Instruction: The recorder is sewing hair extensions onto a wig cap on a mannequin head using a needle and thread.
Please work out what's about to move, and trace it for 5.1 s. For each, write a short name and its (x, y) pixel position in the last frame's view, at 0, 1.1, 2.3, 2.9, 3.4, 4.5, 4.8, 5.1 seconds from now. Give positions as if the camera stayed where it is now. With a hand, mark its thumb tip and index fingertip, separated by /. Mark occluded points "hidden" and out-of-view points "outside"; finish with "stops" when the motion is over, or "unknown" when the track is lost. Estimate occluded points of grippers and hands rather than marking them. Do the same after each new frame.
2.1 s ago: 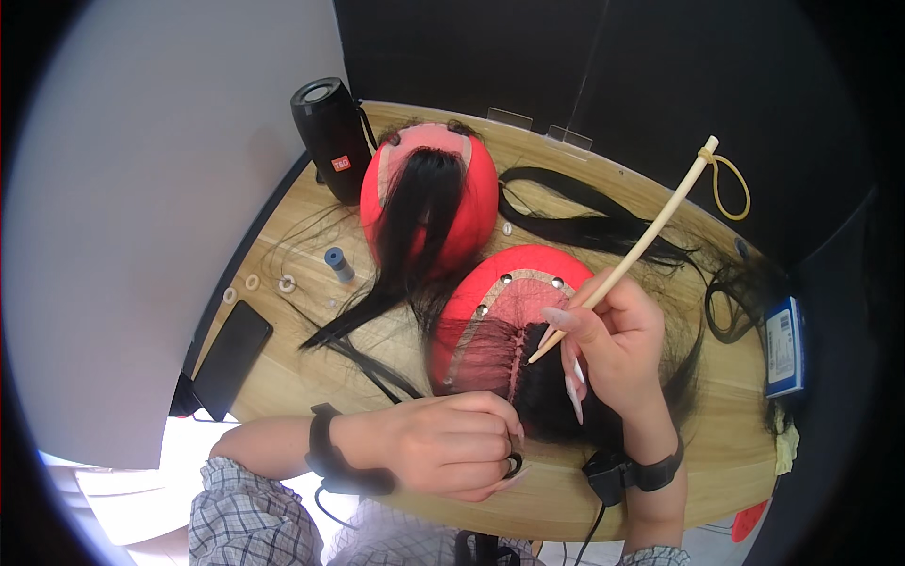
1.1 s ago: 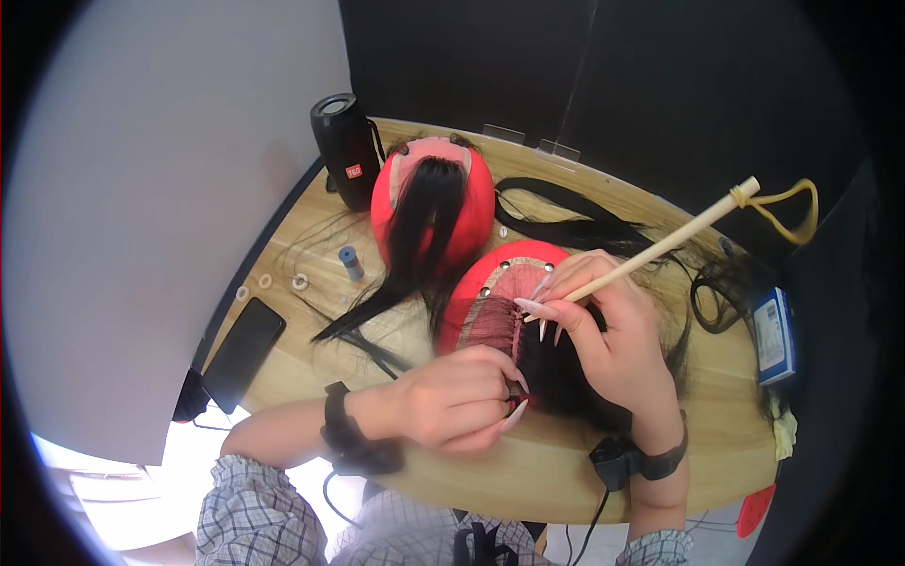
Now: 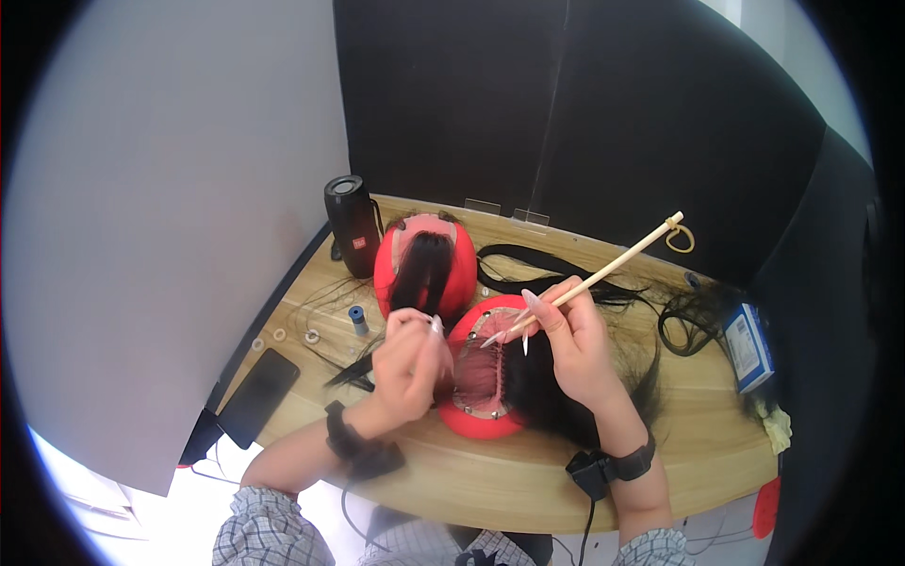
wooden hook needle with rubber band: (597, 276) (688, 242) (616, 336) (697, 315) (732, 304) (600, 355) (634, 326) (670, 302)
thin bundle of black hair: (428, 328) (517, 329) (446, 235) (492, 293) (439, 244) (504, 275) (473, 247) (440, 253)
left hand: (437, 340)/(445, 356) (523, 336)/(490, 371) (439, 233)/(435, 292) (500, 290)/(486, 332) (444, 239)/(439, 271) (476, 268)/(467, 310) (375, 205)/(363, 269) (433, 224)/(437, 279)
right hand: (538, 304)/(536, 309) (644, 235)/(624, 239) (546, 286)/(554, 293) (737, 243)/(726, 238) (715, 259)/(699, 266) (567, 296)/(553, 274) (597, 277)/(588, 268) (662, 263)/(659, 256)

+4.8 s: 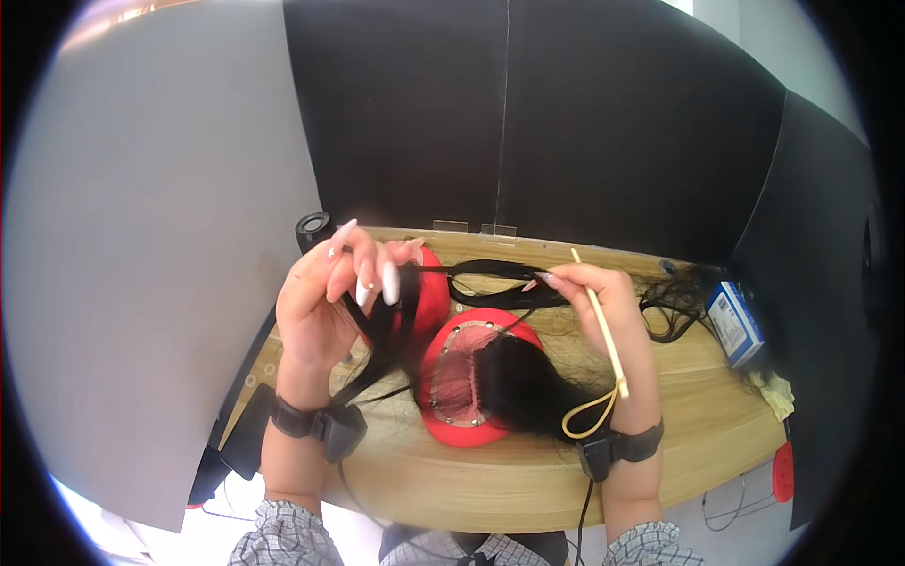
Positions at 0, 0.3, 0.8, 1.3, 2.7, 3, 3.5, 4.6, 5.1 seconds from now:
wooden hook needle with rubber band: (602, 321) (640, 293) (549, 368) (602, 300) (546, 315) (543, 316) (548, 312) (537, 296) (530, 293)
thin bundle of black hair: (431, 269) (399, 278) (481, 323) (481, 411) (486, 438) (485, 439) (485, 439) (473, 430) (469, 388)
left hand: (333, 243)/(331, 300) (389, 253)/(400, 301) (466, 312)/(470, 346) (485, 403)/(467, 408) (476, 444)/(462, 440) (473, 444)/(460, 442) (475, 446)/(461, 442) (470, 435)/(456, 431) (459, 399)/(448, 397)
right hand: (560, 280)/(550, 273) (625, 257)/(623, 251) (494, 341)/(483, 300) (606, 249)/(524, 253) (493, 350)/(492, 349) (495, 349)/(486, 354) (494, 352)/(489, 361) (493, 337)/(486, 358) (488, 328)/(480, 356)

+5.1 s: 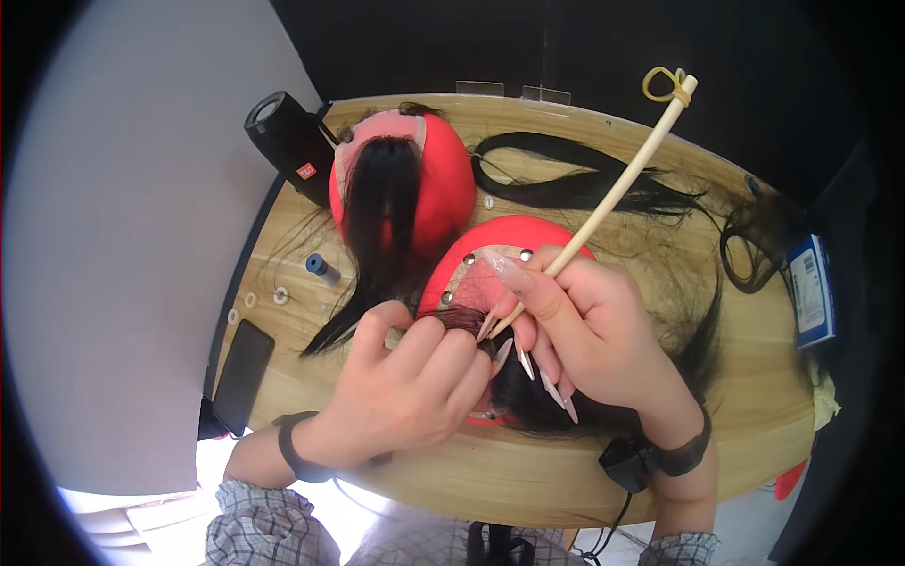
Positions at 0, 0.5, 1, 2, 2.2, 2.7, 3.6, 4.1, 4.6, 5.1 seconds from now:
wooden hook needle with rubber band: (601, 211) (597, 210) (596, 209) (613, 212) (616, 214) (613, 214) (635, 243) (614, 210) (621, 217) (675, 233)
thin bundle of black hair: (485, 354) (481, 349) (495, 435) (501, 410) (502, 410) (504, 409) (494, 464) (487, 458) (485, 449) (481, 421)
left hand: (469, 369)/(451, 369) (451, 376)/(445, 372) (479, 419)/(463, 436) (497, 428)/(477, 435) (498, 425)/(478, 432) (499, 423)/(477, 432) (490, 455)/(476, 460) (485, 449)/(474, 454) (477, 445)/(468, 454) (478, 423)/(461, 427)
right hand: (520, 271)/(504, 313) (531, 261)/(512, 311) (526, 258)/(511, 308) (525, 277)/(507, 304) (521, 290)/(499, 298) (525, 278)/(508, 304) (520, 308)/(511, 332) (520, 299)/(507, 310) (522, 286)/(510, 291) (524, 296)/(531, 285)

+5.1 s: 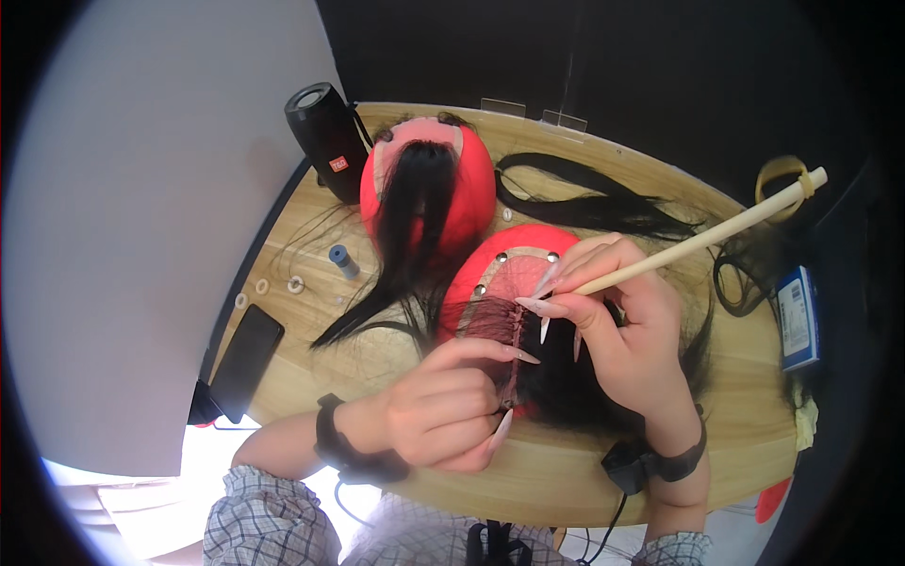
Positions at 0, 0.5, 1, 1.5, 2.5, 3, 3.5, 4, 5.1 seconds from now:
wooden hook needle with rubber band: (684, 248) (670, 219) (757, 179) (831, 144) (584, 400) (651, 425) (648, 409) (640, 414) (751, 365)
thin bundle of black hair: (502, 412) (493, 388) (442, 305) (364, 370) (370, 123) (294, 218) (611, 287) (585, 313) (544, 225)
left hand: (500, 413)/(483, 417) (494, 397)/(474, 406) (443, 321)/(436, 337) (381, 242)/(388, 322) (390, 42)/(393, 83) (294, 123)/(314, 187) (580, 247)/(552, 333) (575, 275)/(585, 297) (479, 170)/(518, 267)
right hand: (554, 294)/(561, 286) (576, 253)/(569, 260) (687, 169)/(659, 191) (764, 112)/(701, 119) (542, 374)/(549, 326) (614, 393)/(625, 362) (604, 337)/(643, 213) (626, 294)/(610, 243) (755, 265)/(751, 218)

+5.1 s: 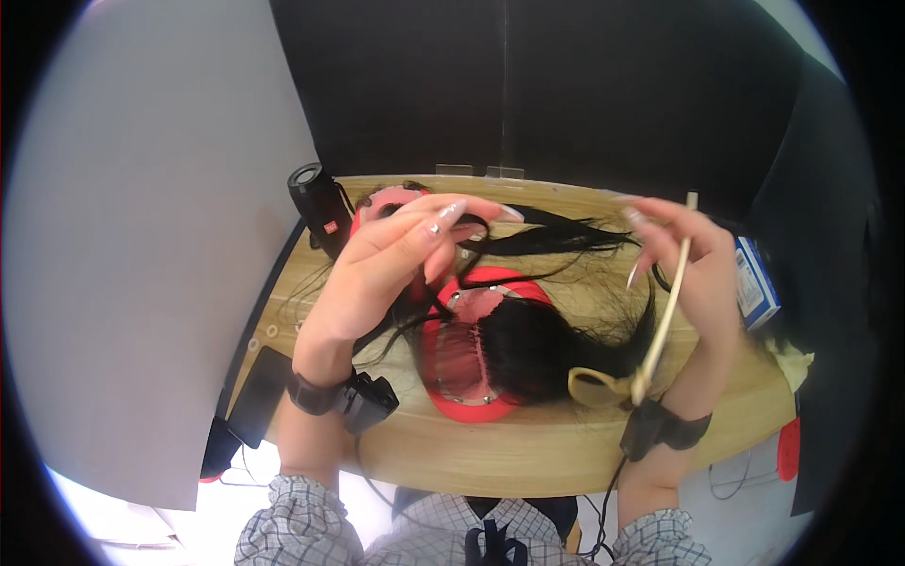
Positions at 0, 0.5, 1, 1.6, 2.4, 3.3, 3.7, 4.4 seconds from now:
wooden hook needle with rubber band: (670, 303) (592, 338) (579, 352) (631, 327) (584, 460) (685, 306) (595, 351) (582, 336)
thin bundle of black hair: (475, 226) (533, 269) (515, 265) (438, 288) hidden (454, 282) (515, 267) (500, 295)
left hand: (440, 204)/(467, 253) (448, 217)/(469, 277) (506, 260)/(506, 306) (456, 225)/(484, 237) unknown
right hand: (644, 231)/(639, 203) (559, 276)/(549, 269) (540, 300)/(528, 247) (568, 273)/(555, 223) (523, 482)/(495, 515) (684, 311)/(628, 340) (539, 300)/(532, 250) (523, 308)/(503, 271)

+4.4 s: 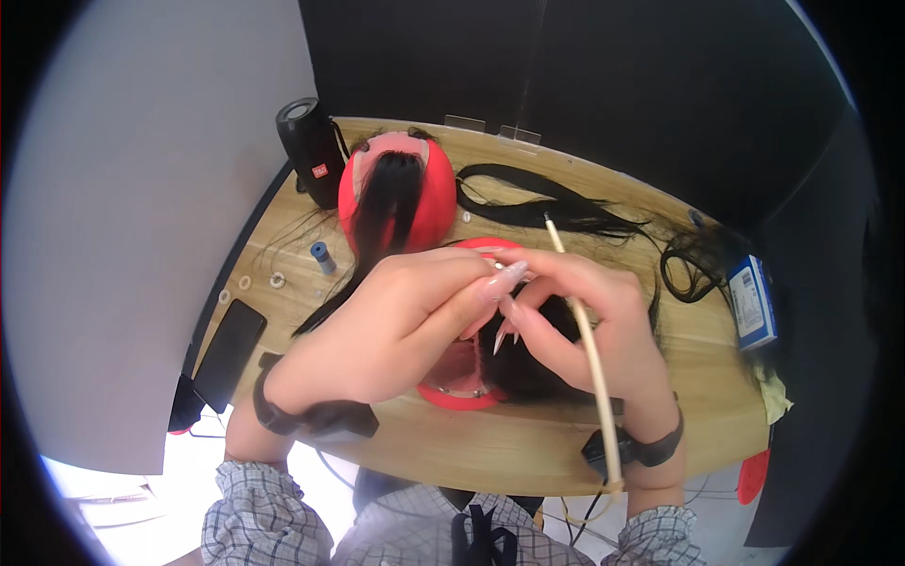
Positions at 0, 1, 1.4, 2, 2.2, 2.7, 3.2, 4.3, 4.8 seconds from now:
wooden hook needle with rubber band: (591, 347) (588, 259) (588, 260) (599, 276) (598, 274) (585, 259) (578, 247) (566, 239) (572, 245)
thin bundle of black hair: (502, 283) (479, 396) (476, 398) (477, 401) (478, 403) (478, 403) (481, 348) (490, 402) (491, 416)
left hand: (501, 282)/(481, 317) (460, 393)/(453, 398) (470, 399)/(435, 401) (468, 403)/(439, 404) (466, 400)/(452, 404) (467, 407)/(434, 404) (461, 359)/(445, 372) (482, 399)/(455, 404) (490, 415)/(474, 422)
right hand: (526, 300)/(510, 254) (510, 304)/(499, 305) (509, 304)/(510, 308) (507, 316)/(509, 318) (508, 317)/(508, 320) (512, 304)/(511, 314) (508, 289)/(504, 309) (514, 271)/(512, 303) (510, 282)/(507, 305)

